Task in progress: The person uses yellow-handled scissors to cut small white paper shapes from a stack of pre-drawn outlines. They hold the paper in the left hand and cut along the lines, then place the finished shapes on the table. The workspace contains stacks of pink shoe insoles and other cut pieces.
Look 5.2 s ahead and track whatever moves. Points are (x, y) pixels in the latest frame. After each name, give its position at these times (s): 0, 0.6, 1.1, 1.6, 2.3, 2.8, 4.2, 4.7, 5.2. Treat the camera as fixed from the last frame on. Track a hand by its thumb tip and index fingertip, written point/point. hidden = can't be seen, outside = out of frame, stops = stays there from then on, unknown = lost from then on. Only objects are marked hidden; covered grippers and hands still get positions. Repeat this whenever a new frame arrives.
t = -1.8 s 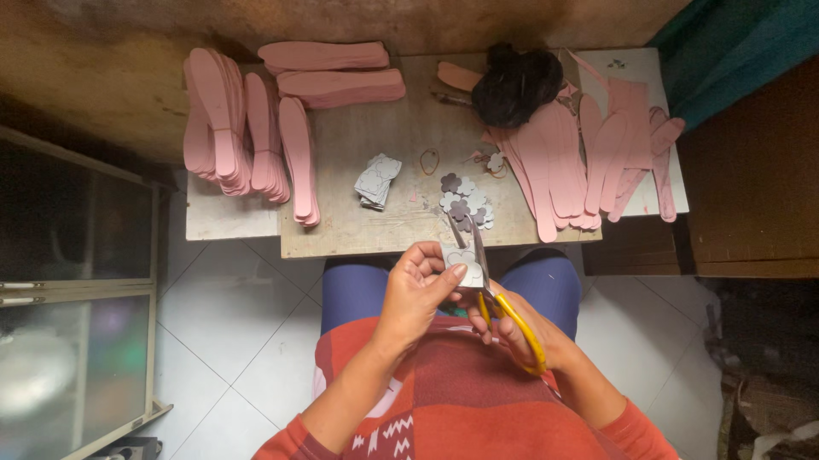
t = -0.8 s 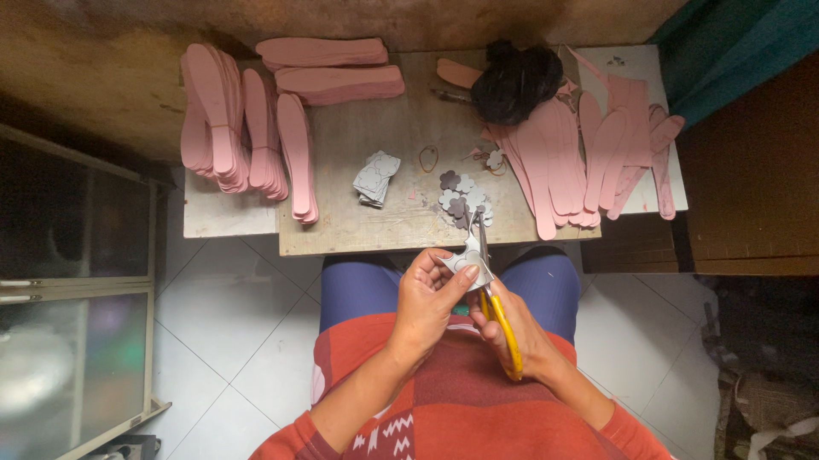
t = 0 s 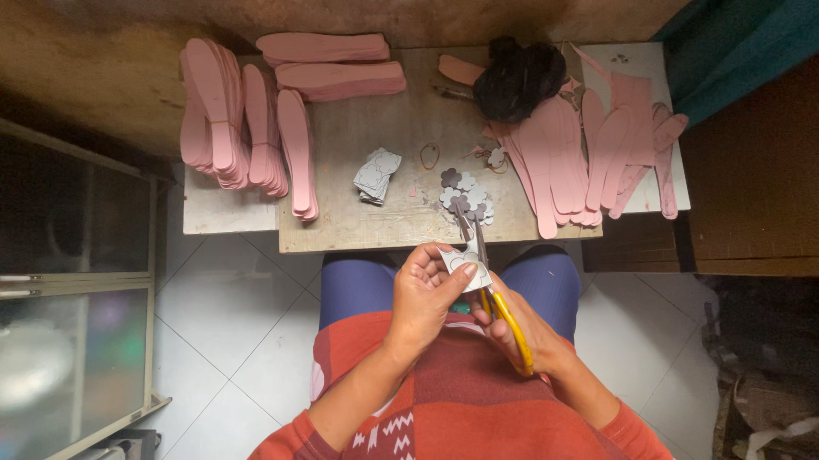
yellow-handled scissors: (490, 291) (478, 295) (466, 293) (477, 300) (474, 299) (465, 305) (473, 314) stops
small white paper flower piece: (465, 267) (447, 263) (437, 266) (438, 263) (438, 249) (436, 261) (438, 263) stops
left hand: (468, 269)/(459, 254) (447, 263)/(439, 246) (443, 263)/(433, 244) (446, 265)/(434, 236) (445, 263)/(428, 233) (443, 274)/(430, 248) (436, 272)/(425, 247) (433, 273)/(415, 242) (437, 277)/(418, 241)
right hand: (500, 332)/(463, 266) (493, 331)/(469, 308) (473, 333)/(444, 276) (488, 338)/(469, 318) (475, 335)/(468, 321) (470, 341)/(443, 304) (475, 351)/(463, 328) (477, 361)/(466, 336) (478, 363)/(469, 336)

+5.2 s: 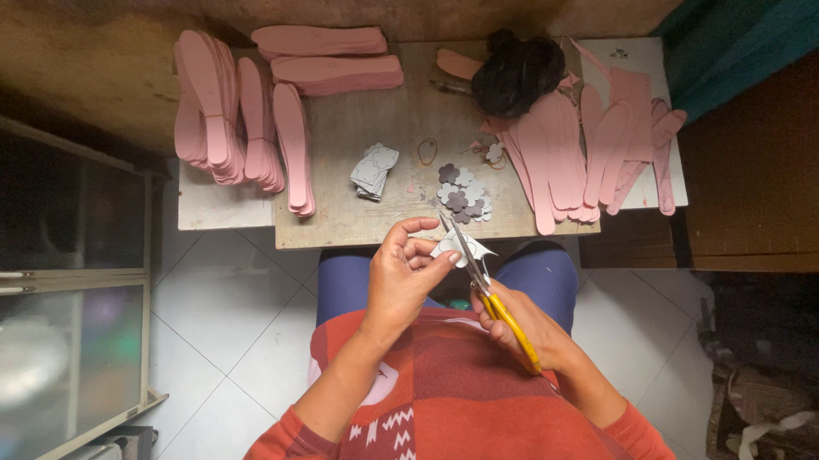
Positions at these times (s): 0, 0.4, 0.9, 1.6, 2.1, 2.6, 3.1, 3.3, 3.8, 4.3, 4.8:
small white paper flower piece: (456, 247) (457, 249) (469, 258) (471, 259) (468, 263) (465, 268) (454, 267) (448, 261) (457, 263) (453, 261) (450, 252)
left hand: (453, 255)/(435, 223) (448, 251)/(437, 225) (466, 265)/(453, 249) (472, 270)/(463, 263) (468, 263)/(457, 248) (469, 271)/(463, 248) (457, 267)/(447, 243) (448, 260)/(435, 233) (461, 262)/(447, 233) (455, 263)/(437, 229) (447, 250)/(428, 220)
right hand: (494, 330)/(482, 311) (498, 331)/(472, 306) (509, 321)/(462, 293) (498, 325)/(461, 273) (497, 327)/(464, 266) (502, 331)/(461, 265) (497, 330)/(477, 314) (497, 333)/(480, 319) (497, 328)/(466, 302) (501, 333)/(478, 318) (499, 333)/(482, 321)

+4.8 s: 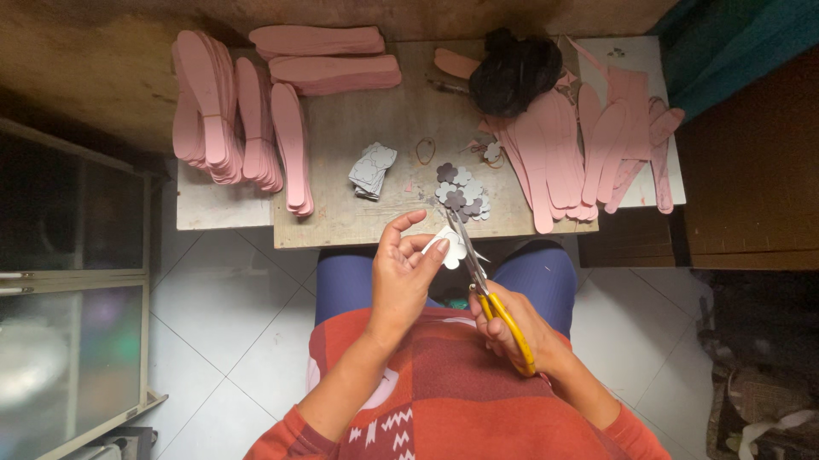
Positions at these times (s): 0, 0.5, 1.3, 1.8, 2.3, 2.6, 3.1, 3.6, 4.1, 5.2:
small white paper flower piece: (447, 247) (457, 252) (447, 246) (456, 247) (452, 246) (450, 245) (452, 245) (464, 252) (468, 256) (457, 261)
left hand: (444, 244)/(424, 214) (464, 262)/(445, 232) (448, 254)/(428, 222) (456, 254)/(437, 222) (450, 253)/(427, 214) (444, 252)/(420, 208) (450, 250)/(437, 221) (467, 263)/(456, 251) (473, 266)/(467, 262) (457, 260)/(444, 228)
right hand: (495, 326)/(479, 315) (491, 323)/(466, 290) (492, 326)/(482, 314) (487, 320)/(465, 296) (491, 327)/(482, 312) (482, 330)/(490, 317) (501, 323)/(463, 300) (505, 316)/(460, 295) (495, 321)/(459, 274) (495, 323)/(462, 298)

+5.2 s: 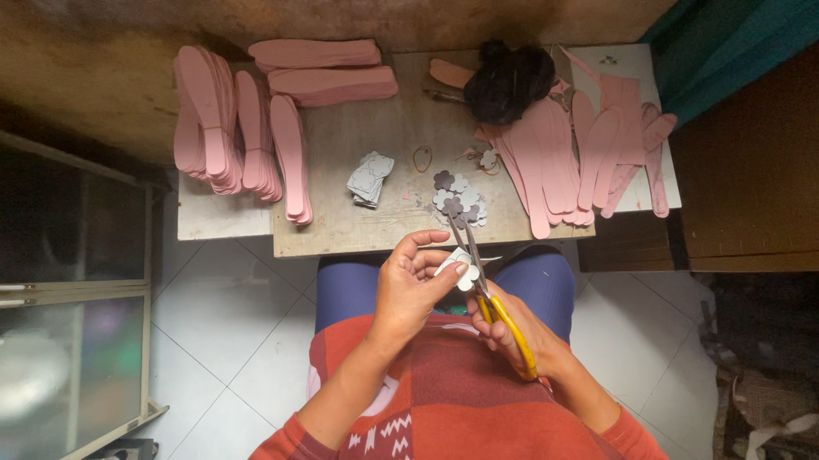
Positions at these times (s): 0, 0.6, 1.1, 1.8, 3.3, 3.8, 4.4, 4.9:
left hand: (459, 267)/(446, 235) (452, 259)/(430, 226) (466, 270)/(445, 238) (455, 270)/(437, 237) (459, 265)/(436, 237) (463, 272)/(441, 239) (452, 269)/(429, 235) (451, 267)/(431, 236)
right hand: (499, 329)/(465, 304) (494, 327)/(478, 317) (497, 323)/(467, 300) (498, 325)/(478, 318) (493, 325)/(479, 315) (493, 327)/(474, 307) (489, 333)/(489, 323) (495, 331)/(471, 318)

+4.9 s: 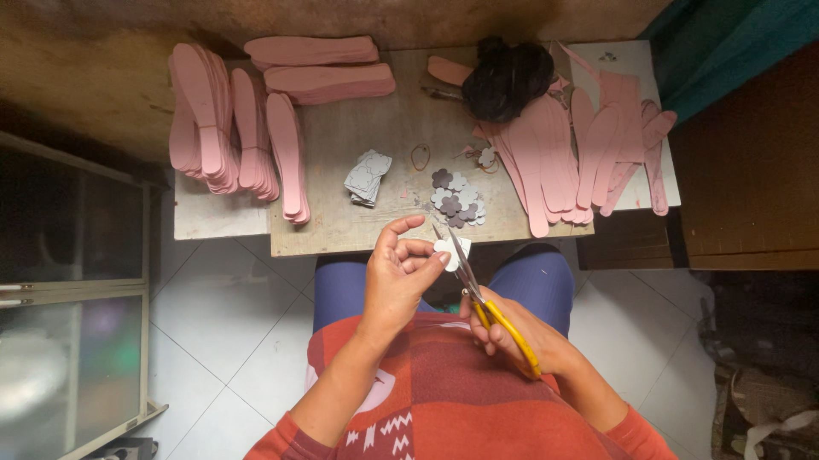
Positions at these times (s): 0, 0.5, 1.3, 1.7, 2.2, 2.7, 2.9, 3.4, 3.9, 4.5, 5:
small white paper flower piece: (450, 252) (457, 257) (466, 261) (471, 269) (465, 270) (467, 276) (464, 277) (453, 275) (447, 272) stops
left hand: (444, 257)/(422, 221) (451, 261)/(432, 228) (459, 262)/(461, 265) (469, 271)/(469, 266) (466, 270)/(463, 265) (467, 274)/(467, 265) (463, 276)/(461, 264) (453, 272)/(449, 258) (447, 269)/(443, 255) (448, 268)/(446, 251) (452, 272)/(437, 244)
right hand: (495, 332)/(466, 316) (491, 328)/(475, 316) (505, 324)/(460, 302) (500, 324)/(460, 287) (491, 329)/(464, 298) (494, 329)/(463, 274) (491, 332)/(460, 298) (489, 331)/(476, 324) (477, 327)/(472, 324) (483, 326)/(471, 319) (476, 329)/(458, 307)

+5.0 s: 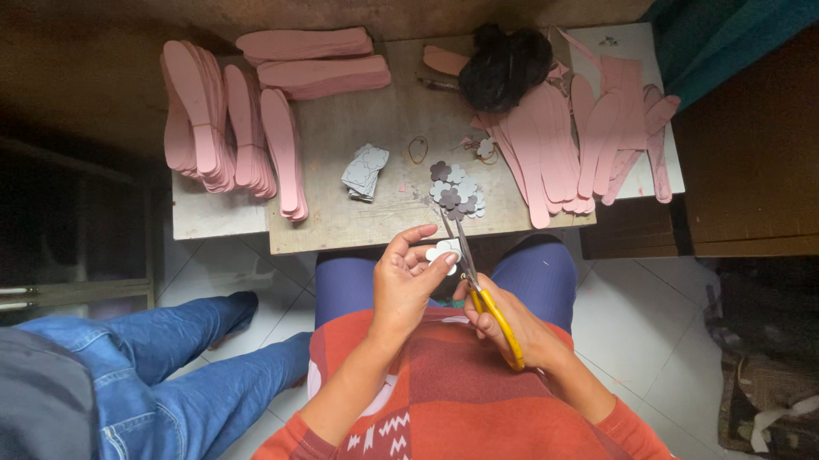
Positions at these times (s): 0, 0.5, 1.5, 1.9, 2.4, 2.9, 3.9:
yellow-handled scissors: (476, 287) (478, 289) (482, 283) (485, 280) (489, 283) (492, 281) (506, 269)
small white paper flower piece: (444, 254) (446, 256) (448, 243) (453, 245) (451, 240) (459, 240) (476, 241)
left hand: (451, 258)/(435, 228) (452, 260)/(440, 235) (449, 251)/(428, 220) (455, 253)/(438, 227) (452, 249)/(434, 219) (459, 244)/(438, 212) (485, 243)/(476, 224)
right hand: (478, 321)/(459, 297) (477, 323)/(466, 299) (481, 314)/(475, 307) (486, 314)/(466, 288) (497, 315)/(482, 304) (493, 315)/(480, 296) (538, 306)/(488, 288)

